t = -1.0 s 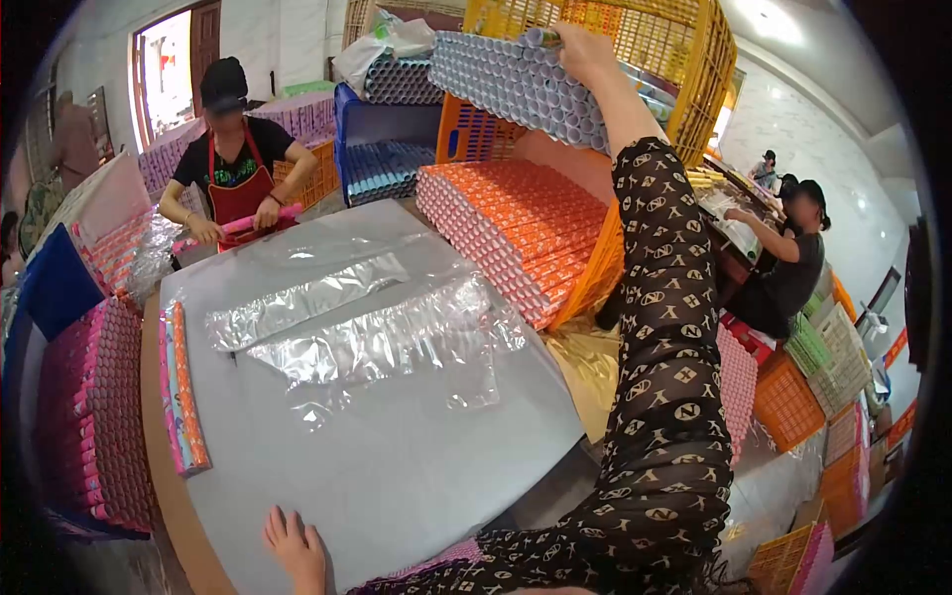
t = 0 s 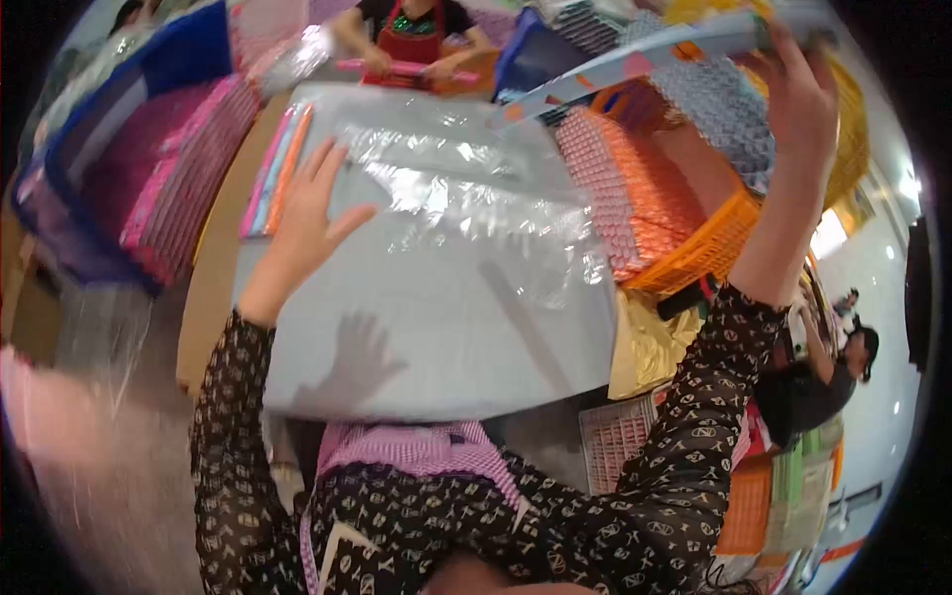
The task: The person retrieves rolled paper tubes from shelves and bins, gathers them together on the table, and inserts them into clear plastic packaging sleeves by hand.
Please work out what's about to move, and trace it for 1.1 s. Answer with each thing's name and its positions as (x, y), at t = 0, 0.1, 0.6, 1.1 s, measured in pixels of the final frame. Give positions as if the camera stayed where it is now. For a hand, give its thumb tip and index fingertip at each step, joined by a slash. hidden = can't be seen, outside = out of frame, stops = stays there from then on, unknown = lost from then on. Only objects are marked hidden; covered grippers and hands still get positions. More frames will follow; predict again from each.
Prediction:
light blue patterned paper tube: (654, 57) (591, 104) (439, 264) (442, 299)
left hand: (365, 209)/(343, 148) (356, 229)/(331, 162) (326, 304)/(315, 239) (332, 309)/(335, 287)
right hand: (791, 39)/(780, 15) (745, 82)/(732, 65) (578, 249)/(566, 243) (545, 295)/(535, 293)

